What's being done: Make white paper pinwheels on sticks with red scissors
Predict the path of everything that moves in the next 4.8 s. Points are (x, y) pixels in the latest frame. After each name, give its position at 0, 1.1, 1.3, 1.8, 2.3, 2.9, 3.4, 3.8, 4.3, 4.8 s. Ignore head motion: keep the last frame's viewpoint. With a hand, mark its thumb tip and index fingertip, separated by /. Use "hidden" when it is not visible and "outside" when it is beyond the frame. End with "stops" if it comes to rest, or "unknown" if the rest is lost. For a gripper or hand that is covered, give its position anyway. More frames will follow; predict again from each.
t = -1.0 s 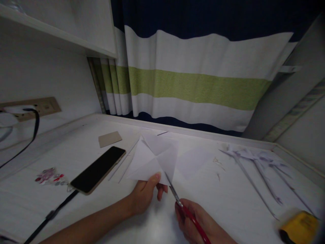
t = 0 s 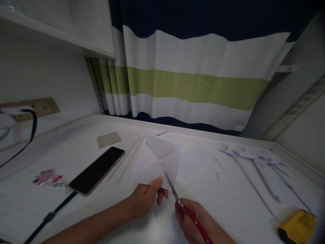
red-handled scissors: hidden (182, 206) (182, 206) (182, 206) (183, 206) (183, 206) (182, 206) (182, 205) (204, 176) (217, 178)
creased white paper square with diagonal cuts: (159, 161) (160, 162) (161, 163) (164, 168) (164, 168) (163, 168) (163, 168) (154, 155) (168, 181) (182, 169)
left hand: (164, 177)/(163, 202) (164, 178)/(162, 203) (166, 181)/(163, 206) (168, 186)/(164, 213) (168, 187)/(163, 213) (169, 187)/(163, 213) (168, 189)/(162, 213) (160, 173)/(158, 195) (160, 195)/(160, 197) (178, 234)/(161, 218)

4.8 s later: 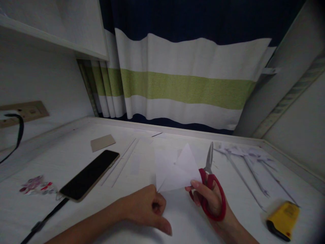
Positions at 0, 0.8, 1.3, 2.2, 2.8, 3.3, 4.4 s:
red-handled scissors: (208, 176) (191, 191) (179, 200) (175, 205) stops
creased white paper square with diagonal cuts: (175, 169) (168, 173) (143, 153) (150, 156) stops
left hand: (172, 234)/(155, 219) (171, 197)/(170, 219) (153, 167)/(159, 190) (157, 174)/(164, 197) (157, 176)/(162, 200) (159, 175)/(161, 201) (160, 177)/(161, 202)
right hand: (189, 179)/(192, 186) (174, 192)/(178, 199) (176, 204)/(172, 216) (172, 211)/(171, 218) (172, 211)/(176, 223) (163, 212)/(177, 225) (174, 219)/(169, 223)

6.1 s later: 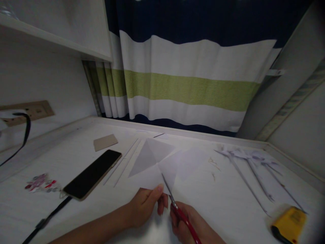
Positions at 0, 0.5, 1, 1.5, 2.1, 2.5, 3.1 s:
creased white paper square with diagonal cuts: (157, 163) (156, 163) (160, 169) stops
left hand: (164, 184)/(163, 214) (164, 185)/(162, 214) (168, 192)/(162, 222) (167, 191)/(162, 221) (168, 192)/(162, 222) (169, 192)/(162, 222) (167, 188)/(162, 219)
right hand: (171, 225)/(168, 222) (184, 225)/(169, 225) (177, 224)/(166, 225) (180, 223)/(164, 224) (178, 219)/(164, 224) (178, 220)/(165, 223) (172, 210)/(169, 225)

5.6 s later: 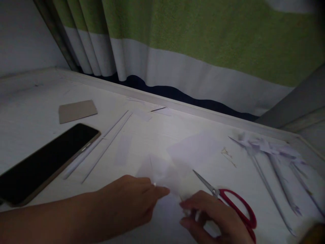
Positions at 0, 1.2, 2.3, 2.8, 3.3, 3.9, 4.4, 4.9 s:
creased white paper square with diagonal cuts: (165, 190) (158, 209) (149, 223) (150, 226) (149, 226) (148, 227) stops
short wooden toothpick: hidden hidden (152, 227) (151, 229) (151, 229) (148, 232) (147, 234) (148, 238)
left hand: (148, 202)/(167, 196) (146, 219)/(159, 217) (153, 214)/(150, 230) (148, 224)/(151, 236) (146, 227)/(150, 243) (144, 228)/outside (141, 232)/outside (144, 232)/outside
right hand: (184, 222)/(180, 212) (171, 214)/(162, 208) unknown

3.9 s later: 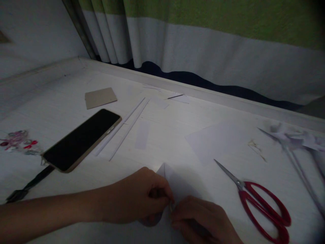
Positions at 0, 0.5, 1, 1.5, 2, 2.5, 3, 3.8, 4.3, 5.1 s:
creased white paper square with diagonal cuts: (171, 203) (170, 206) (169, 204) (173, 206) (177, 215) (172, 209) (173, 205) (176, 212) (175, 218) (172, 223)
short wooden toothpick: (171, 207) (171, 209) (172, 212) (174, 216) (167, 224) (168, 227) hidden hidden (165, 221) (166, 225)
left hand: (168, 204)/(171, 218) (165, 206)/(169, 221) (168, 207)/(167, 225) (176, 212)/(179, 217) outside/(172, 226) outside/(168, 229) outside/(175, 225) outside/(171, 241) (169, 236)/(168, 225) outside/(168, 232)
right hand: (176, 223)/(172, 226) (176, 223)/(173, 231) (176, 220)/(172, 223) (180, 224)/(178, 223) (190, 238)/(186, 217) (182, 233)/(175, 221) (181, 236)/(175, 221) (216, 225)/(190, 206) outside/(191, 226) unknown

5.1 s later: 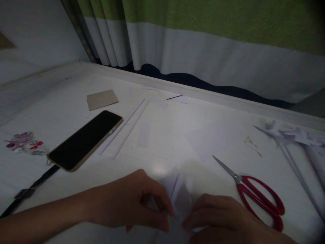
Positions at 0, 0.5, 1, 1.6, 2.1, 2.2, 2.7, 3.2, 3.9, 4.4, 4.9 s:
creased white paper square with diagonal cuts: (175, 213) (175, 211) (178, 210) (178, 208) (179, 206) (180, 205) (181, 205) (181, 204) (180, 204) (189, 210) (193, 211)
short wooden toothpick: (169, 216) (170, 217) hidden hidden hidden hidden (177, 213) (181, 213) (186, 215) (190, 217) (192, 219)
left hand: (170, 232)/(171, 222) (171, 236)/(169, 220) (177, 236)/(173, 223) (177, 241)/(172, 223) (177, 241)/(172, 224) outside/(171, 226) (179, 243)/(174, 214) (177, 236)/(172, 214) (187, 238)/(180, 214) (192, 202)/(191, 201) (189, 228)/(199, 217)

